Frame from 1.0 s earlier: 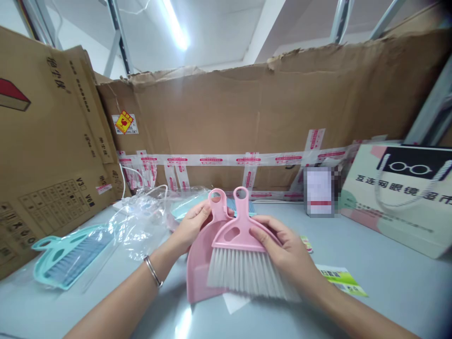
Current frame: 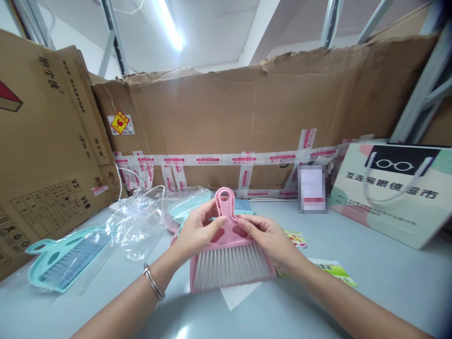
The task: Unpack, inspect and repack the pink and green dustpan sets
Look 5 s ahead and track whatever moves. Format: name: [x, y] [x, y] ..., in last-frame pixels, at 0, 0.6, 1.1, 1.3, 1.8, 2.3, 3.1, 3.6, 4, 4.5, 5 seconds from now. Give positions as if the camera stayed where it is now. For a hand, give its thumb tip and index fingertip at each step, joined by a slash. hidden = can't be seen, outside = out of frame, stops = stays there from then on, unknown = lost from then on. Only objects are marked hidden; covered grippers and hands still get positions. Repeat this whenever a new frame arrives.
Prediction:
pink dustpan: [227, 247] [225, 247] [225, 247] [224, 247] [233, 231] [219, 205] [227, 214] [226, 217] [228, 213] [239, 216] [276, 191]
pink brush with white bristles: [228, 244] [226, 244] [226, 244] [225, 244] [233, 227] [218, 198] [225, 205] [223, 206] [225, 203] [233, 207] [271, 185]
green-yellow label card with white back: [238, 293] [238, 293] [238, 293] [238, 293] [238, 293] [246, 279] [318, 185] [247, 208] [241, 213] [244, 221] [284, 195]
left hand: [229, 217]/[231, 198] [228, 215]/[232, 205] [228, 215]/[233, 204] [229, 215]/[234, 205] [224, 224]/[227, 212] [207, 201]/[204, 192] [223, 214]/[217, 199] [223, 213]/[220, 202] [223, 213]/[222, 202] [230, 221]/[221, 200] [205, 207]/[209, 198]
right hand: [237, 220]/[228, 219] [237, 221]/[228, 216] [238, 224]/[226, 217] [238, 224]/[226, 218] [260, 204]/[256, 197] [262, 275]/[254, 248] [285, 203]/[299, 188] [238, 260]/[233, 231] [237, 275]/[226, 239] [249, 227]/[241, 220] [276, 205]/[282, 193]

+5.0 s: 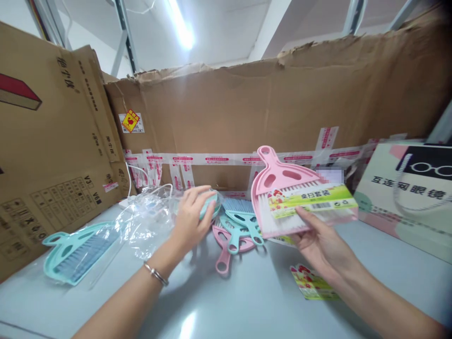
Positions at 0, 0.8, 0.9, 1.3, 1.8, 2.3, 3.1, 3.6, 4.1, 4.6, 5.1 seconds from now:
pink dustpan: [293, 194] [296, 194] [296, 194] [283, 204] [256, 242] [260, 226] [252, 218] [254, 226] [248, 220] [245, 217] [247, 210]
pink brush with white bristles: [288, 187] [291, 188] [291, 188] [278, 193] [245, 231] [254, 213] [249, 210] [249, 214] [245, 207] [242, 207] [244, 201]
green-yellow label card with white back: [311, 201] [317, 201] [317, 200] [307, 201] [264, 240] [269, 224] [259, 225] [255, 227] [249, 217] [244, 204] [245, 204]
clear plastic bag: [208, 201] [219, 201] [219, 198] [213, 195] [212, 193] [235, 197] [244, 193] [246, 204] [242, 207] [243, 213] [245, 211]
left hand: [215, 208]/[220, 199] [212, 224]/[222, 202] [211, 221]/[219, 198] [197, 202]/[209, 193] [215, 210]/[222, 202] [231, 230]/[246, 217] [244, 229]/[238, 213] [234, 221]/[235, 221] [226, 213]/[230, 218] [229, 217]/[232, 220] [232, 217]/[233, 218]
right hand: [294, 210]/[300, 197] [299, 206]/[306, 195] [299, 206]/[306, 195] [295, 211]/[292, 199] [264, 237]/[254, 232] [264, 231]/[265, 219] [281, 211]/[280, 214] [271, 217]/[269, 218] [272, 232]/[261, 218] [265, 223]/[265, 225] [267, 227]/[264, 220]

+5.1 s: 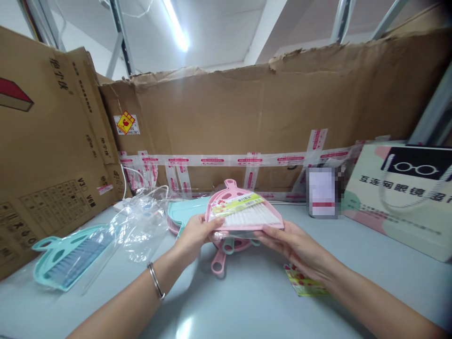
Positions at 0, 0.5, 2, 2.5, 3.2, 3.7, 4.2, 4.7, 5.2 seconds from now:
pink dustpan: [240, 210] [254, 197] [242, 194] [244, 197] [395, 258] stops
pink brush with white bristles: [237, 202] [252, 190] [241, 191] [242, 193] [396, 252] stops
green-yellow label card with white back: [238, 204] [255, 195] [243, 205] [246, 207] [417, 277] stops
clear plastic bag: [239, 211] [254, 201] [242, 201] [244, 203] [397, 268] stops
mint green dustpan: [187, 210] [187, 210] [187, 210] [187, 210] [187, 210] [192, 209] [228, 196] [253, 226] [215, 212]
mint green brush with blue bristles: [249, 233] [249, 233] [249, 233] [249, 233] [249, 233] [249, 233] [249, 233] [245, 227] [243, 223]
left hand: [226, 218]/[228, 219] [214, 204]/[217, 203] [219, 214]/[221, 204] [222, 217]/[223, 207] [189, 189]/[194, 187] [198, 219]/[199, 226] [197, 211]/[205, 217] [214, 222]/[222, 227] [196, 192]/[196, 188]
right hand: [260, 227]/[258, 220] [273, 220]/[276, 219] [271, 218]/[270, 209] [270, 217]/[272, 211] unknown

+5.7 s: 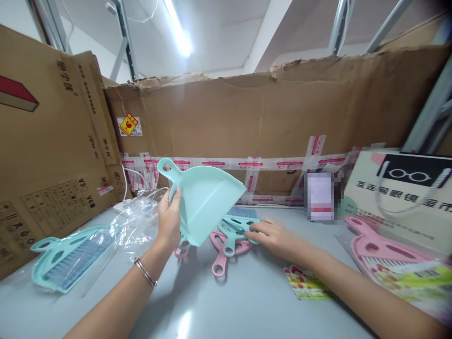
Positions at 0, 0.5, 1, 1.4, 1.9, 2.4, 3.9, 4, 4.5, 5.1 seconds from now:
mint green dustpan: [203, 200] [201, 195] [211, 202] [239, 220] [244, 257] [246, 258] [234, 246] [226, 241] [226, 263] [216, 267]
mint green brush with blue bristles: [242, 221] [267, 201] [260, 221] [249, 244] [245, 247] [244, 249] [234, 241] [228, 234] [234, 255] [231, 251]
left hand: [182, 188]/[183, 183] [177, 186]/[175, 180] [186, 189]/[186, 183] [223, 211]/[230, 205] [223, 213]/[237, 218] [235, 229]/[239, 223] [223, 216]/[226, 218] [216, 210]/[223, 213] [221, 218]/[228, 207] [223, 213]/[224, 204]
right hand: [259, 234]/[245, 238] [296, 184]/[295, 179] [287, 203]/[290, 196] [260, 200]/[267, 205] [243, 198]/[250, 205] [241, 217]/[237, 219] [238, 217]/[242, 221] [236, 220]/[238, 220] [227, 235]/[232, 233] [228, 227]/[238, 231]

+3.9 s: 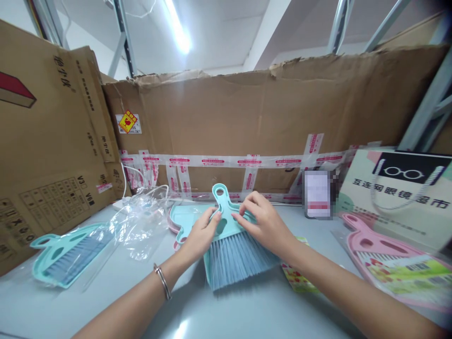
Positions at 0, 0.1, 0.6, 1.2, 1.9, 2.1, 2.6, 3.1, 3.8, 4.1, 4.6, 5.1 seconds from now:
mint green dustpan: [233, 241] [226, 235] [225, 256] [215, 259] [231, 253] [233, 253] [233, 250] [233, 226] [231, 221] [230, 221] [224, 216] [232, 213]
mint green brush with blue bristles: [232, 235] [227, 229] [233, 248] [229, 244] [231, 245] [232, 246] [232, 244] [232, 220] [230, 216] [230, 216] [222, 209] [229, 206]
green-yellow label card: [301, 241] [301, 241] [301, 241] [301, 241] [301, 241] [301, 241] [301, 241] [301, 241] [292, 242] [293, 244] [253, 212] [243, 220]
left hand: [221, 212]/[225, 214] [215, 206]/[222, 210] [220, 214]/[227, 204] [222, 209]/[223, 201] [226, 211]/[222, 206] [227, 213]/[227, 207] [227, 215]/[231, 205] [220, 210]/[222, 214] [217, 207]/[221, 213] [218, 207]/[219, 213] [211, 206]/[213, 206] [215, 204]/[222, 203]
right hand: [236, 214]/[240, 217] [234, 216]/[237, 217] [226, 231]/[231, 229] [227, 223]/[236, 227] [231, 209]/[237, 210] [228, 214]/[224, 217] [230, 211]/[226, 212] [284, 215]/[287, 217] [276, 240]/[285, 234] [281, 240]/[286, 232] [282, 216]/[256, 194] [232, 258]/[240, 217]

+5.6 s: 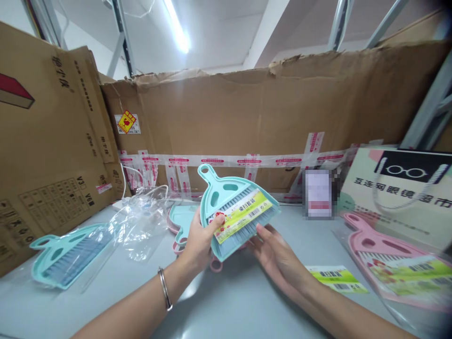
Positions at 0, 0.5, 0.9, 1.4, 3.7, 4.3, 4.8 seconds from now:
mint green dustpan: [232, 209] [251, 216] [265, 204] [277, 194] [238, 224] [243, 208] [246, 202]
mint green brush with blue bristles: [229, 202] [247, 208] [261, 196] [274, 187] [236, 213] [242, 202] [244, 196]
green-yellow label card: [242, 216] [262, 223] [278, 211] [292, 202] [239, 223] [248, 205] [250, 199]
clear plastic bag: [143, 214] [143, 214] [143, 201] [178, 191] [226, 210] [244, 215] [247, 211]
left hand: [229, 216]/[217, 203] [157, 223]/[165, 200] [146, 190]/[151, 190] [158, 196]/[166, 199] [216, 211]/[221, 218] [223, 214]/[221, 223] [228, 229]/[224, 203]
right hand: [257, 222]/[252, 212] [259, 225]/[258, 215] [272, 217]/[273, 205] [283, 208]/[287, 196] [263, 228]/[257, 219] [262, 219]/[270, 229] [269, 214]/[270, 217]

